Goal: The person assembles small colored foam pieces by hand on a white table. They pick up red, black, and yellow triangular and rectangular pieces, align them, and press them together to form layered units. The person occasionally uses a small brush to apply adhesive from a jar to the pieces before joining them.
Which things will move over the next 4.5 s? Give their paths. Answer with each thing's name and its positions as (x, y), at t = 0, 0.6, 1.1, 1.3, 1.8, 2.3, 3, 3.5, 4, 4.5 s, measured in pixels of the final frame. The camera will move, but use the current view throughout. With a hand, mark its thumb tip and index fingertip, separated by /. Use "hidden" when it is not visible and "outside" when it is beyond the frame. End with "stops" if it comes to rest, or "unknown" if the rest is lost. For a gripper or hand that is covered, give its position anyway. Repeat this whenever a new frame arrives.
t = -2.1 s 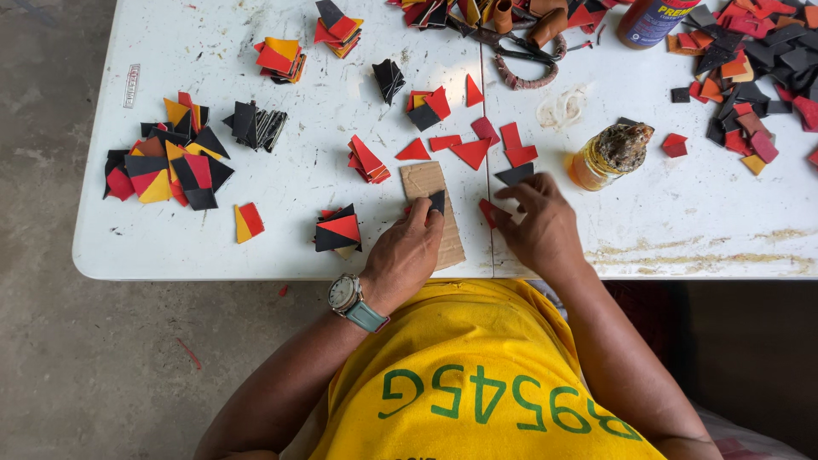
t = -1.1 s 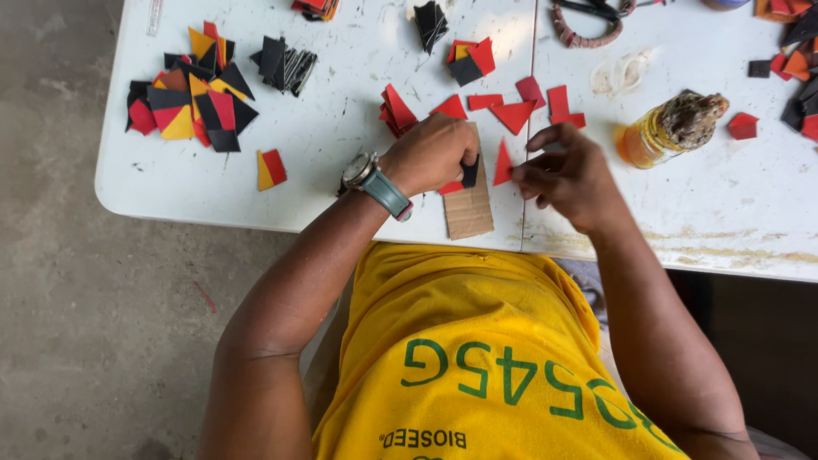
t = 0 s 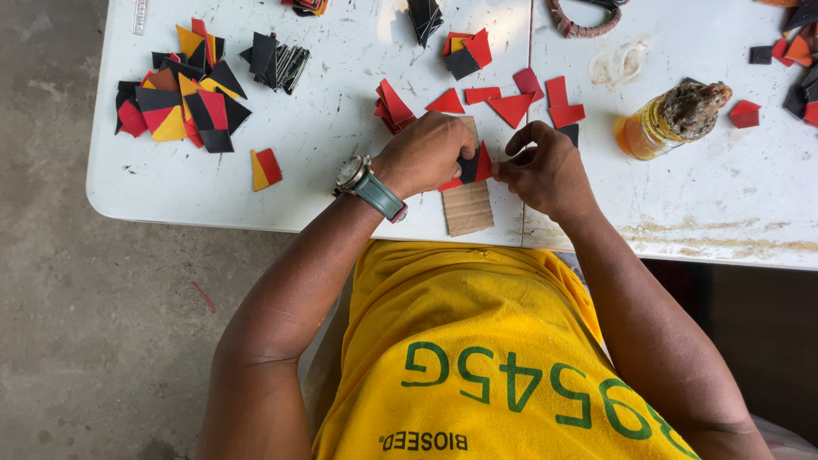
black and red foam piece: (465, 171) (477, 164) (486, 165) (486, 163) (488, 194) (507, 193) (513, 179) (519, 192) (536, 161) (185, 98)
red foam triangle: (483, 164) (501, 159) (515, 157) (515, 155) (517, 186) (529, 188) (540, 171) (540, 182) (573, 158) (196, 78)
left hand: (459, 169)/(467, 153) (486, 167)/(486, 149) (493, 178)/(497, 136) (495, 177)/(497, 135) (500, 166)/(503, 171) (516, 173)/(510, 178) (516, 187)/(521, 151) (527, 172)/(527, 167) (531, 175)/(527, 147) (192, 88)/(171, 79)
right hand: (495, 168)/(512, 155) (523, 163)/(519, 148) (525, 179)/(519, 154) (514, 177)/(516, 159) (524, 172)/(525, 164) (533, 174)/(534, 165) (546, 179)/(538, 172) (550, 164)/(538, 170) (599, 153)/(641, 104) (490, 168)/(496, 129)

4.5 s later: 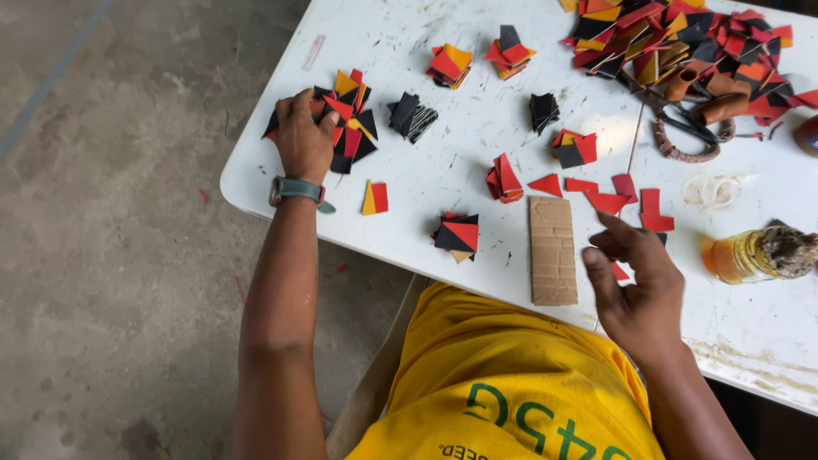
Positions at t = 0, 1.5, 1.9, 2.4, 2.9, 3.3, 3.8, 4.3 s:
brown cardboard strip: (552, 250) (552, 250) (552, 250) (560, 267) (554, 272) stops
black and red foam piece: (327, 120) (344, 127) stops
black and red foam piece: (456, 236) (517, 240) (547, 249) (545, 246) (549, 252) (544, 251) (554, 258) (538, 256)
left hand: (332, 114)/(317, 102) (498, 239)/(497, 227) (546, 240)/(550, 233) (543, 238)/(537, 231) (548, 245)/(543, 235) (541, 244)/(541, 236) (539, 228)/(540, 222) (531, 252)/(531, 217)
right hand: (590, 253)/(604, 221) (462, 281)/(469, 254) (476, 315)/(476, 279) (586, 334)/(589, 307) (547, 323)/(553, 287) (549, 320)/(552, 296) (562, 336)/(573, 307) (589, 338)/(596, 316)

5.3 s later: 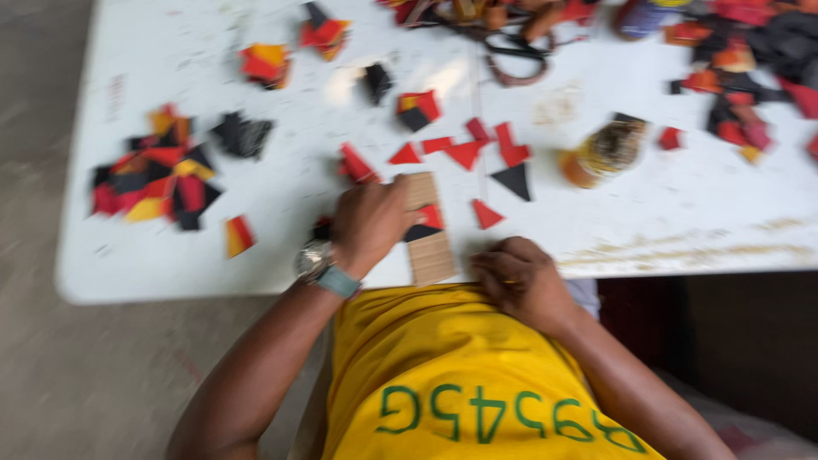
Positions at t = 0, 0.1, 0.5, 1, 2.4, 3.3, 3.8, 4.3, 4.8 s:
jar of yellow adhesive: (603, 153) (603, 153) (603, 153) (595, 150) (724, 194) stops
small red foam pentagon: (670, 138) (670, 138) (670, 138) (670, 138) hidden (603, 105) (615, 140) (627, 174) (613, 184)
left hand: (420, 218)/(400, 194) (413, 218)/(400, 193) (406, 221)/(401, 202) (409, 217)/(403, 203) (368, 214)/(361, 198) (362, 216)/(354, 199) (359, 219)/(350, 203) (355, 222)/(346, 207) (349, 224)/(340, 209)
right hand: (483, 272)/(477, 258) (477, 273)/(473, 260) (466, 272)/(467, 259) (563, 172)/(618, 118) (647, 142)/(674, 89) (592, 139)/(587, 111) (650, 176)/(632, 164) (620, 179)/(625, 149) (482, 151)/(478, 141)

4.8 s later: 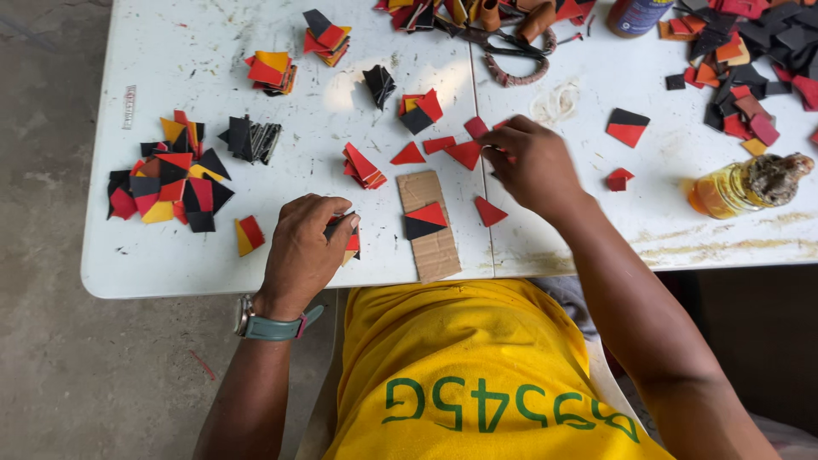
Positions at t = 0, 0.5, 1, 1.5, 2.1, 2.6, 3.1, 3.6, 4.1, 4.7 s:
black and red foam piece: (426, 220) (426, 220) (426, 220) (426, 217) (430, 210) (434, 200) (438, 209) (440, 216) (442, 223) (446, 224)
red foam rectangle: (438, 144) (451, 129) (497, 156) (455, 208) (452, 204) (475, 199) (474, 206) (475, 217) (475, 226) (475, 227)
left hand: (353, 221)/(345, 206) (279, 194)/(267, 186) (398, 227)/(393, 213) (409, 201)/(412, 186) (436, 223)/(418, 198) (444, 209)/(436, 194) (451, 216)/(442, 196) (460, 225)/(456, 204) (464, 223)/(465, 216) (465, 220)/(466, 216)
right hand: (486, 150)/(482, 140) (463, 138)/(472, 130) (503, 168)/(505, 158) (463, 216)/(469, 184) (460, 213)/(465, 187) (481, 214)/(483, 202) (476, 224)/(475, 209) (479, 222)/(478, 201) (488, 220)/(488, 210) (479, 218)/(485, 211)

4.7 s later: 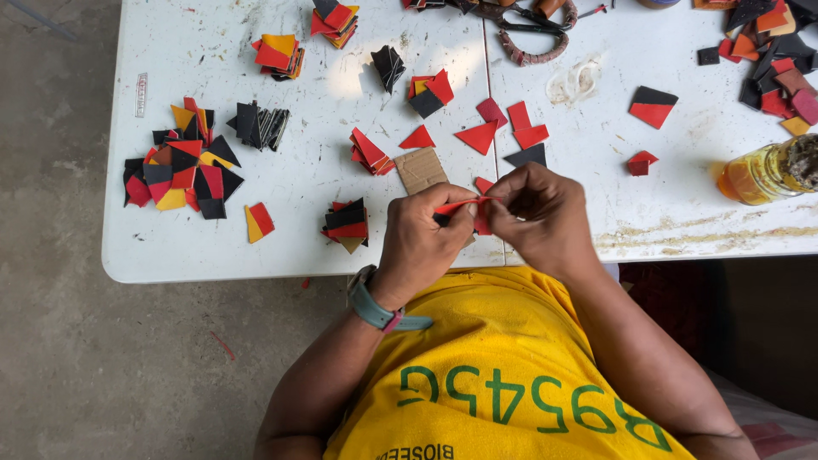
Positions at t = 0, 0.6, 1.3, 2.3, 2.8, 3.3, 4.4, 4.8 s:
black and red foam piece: (452, 211) (445, 209) (447, 209) (416, 211) (433, 208) (431, 205) hidden hidden
red foam rectangle: (482, 213) (479, 209) (478, 203) (444, 210) (445, 197) (446, 198) (440, 188) (440, 185)
left hand: (471, 207)/(473, 203) (464, 215)/(456, 185) (461, 210)/(460, 185) (383, 181)/(387, 161) (437, 227)/(435, 196) (438, 218)/(431, 197) (430, 212)/(426, 210) (431, 213)/(427, 206)
right hand: (486, 204)/(493, 197) (486, 211)/(484, 197) (473, 213)/(481, 210) (489, 204)/(483, 184) (453, 240)/(445, 206) (456, 250)/(448, 209) (439, 224)/(434, 185) (443, 227)/(438, 186)

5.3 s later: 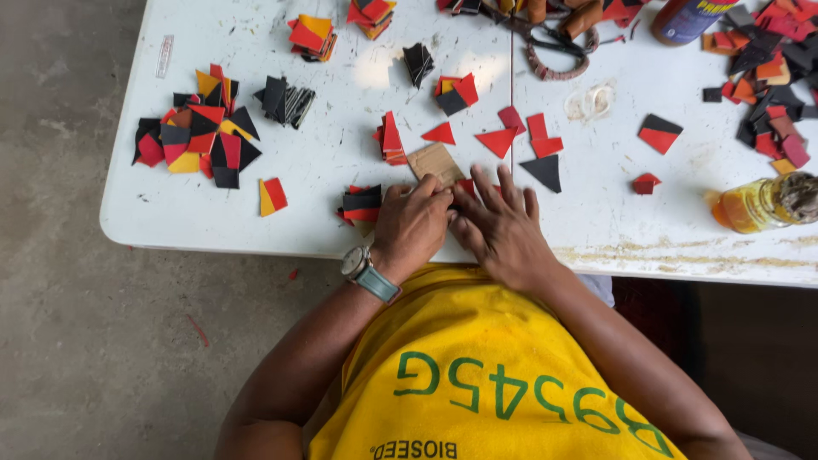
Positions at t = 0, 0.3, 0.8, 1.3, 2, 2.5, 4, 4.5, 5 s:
brown cardboard strip: (436, 166) (436, 166) (436, 166) (436, 166) (436, 166) (435, 189) (458, 210) (451, 213) (451, 213)
black and red foam piece: hidden hidden (453, 197) (457, 203) (261, 117) (226, 150) stops
red foam rectangle: (465, 187) (468, 188) (466, 195) (471, 199) (281, 100) (240, 134) stops
black and red foam piece: (362, 206) (362, 206) (362, 206) (362, 206) (362, 206) (362, 206) (450, 207) (448, 207) (443, 206)
left hand: (453, 214)/(449, 204) (455, 212)/(451, 202) (455, 215)/(447, 205) (458, 220)/(453, 193) (285, 130)/(255, 103) (367, 225)/(363, 189) (450, 202)/(450, 191) (447, 203)/(446, 193) (442, 203)/(439, 194)
right hand: (465, 231)/(460, 193) (465, 231)/(462, 191) (480, 249)/(472, 217) (474, 244)/(473, 222) (489, 232)/(498, 208) (439, 234)/(437, 206) (468, 265)/(467, 251) (547, 198)/(545, 186) (561, 147)/(564, 134)

